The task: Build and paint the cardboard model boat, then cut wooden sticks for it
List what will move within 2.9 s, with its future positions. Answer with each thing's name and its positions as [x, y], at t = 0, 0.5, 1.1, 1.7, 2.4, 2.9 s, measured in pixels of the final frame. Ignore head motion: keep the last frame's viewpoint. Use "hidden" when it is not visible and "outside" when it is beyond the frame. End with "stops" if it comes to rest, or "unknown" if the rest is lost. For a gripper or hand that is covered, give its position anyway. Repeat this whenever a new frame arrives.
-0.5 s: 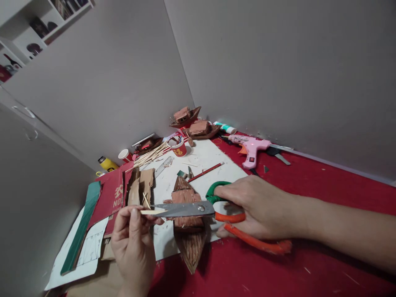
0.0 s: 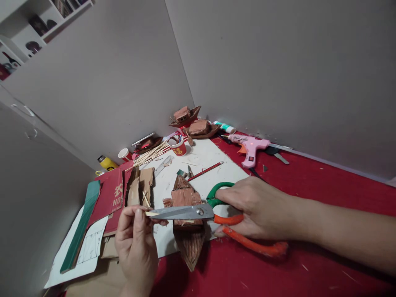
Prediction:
scissors with green and orange handles: [207, 212] [208, 210] [208, 213] [206, 204] [213, 192] [219, 183]
short flat wooden stick: [153, 214] [167, 219] [155, 216] [181, 223] [221, 233] [221, 233]

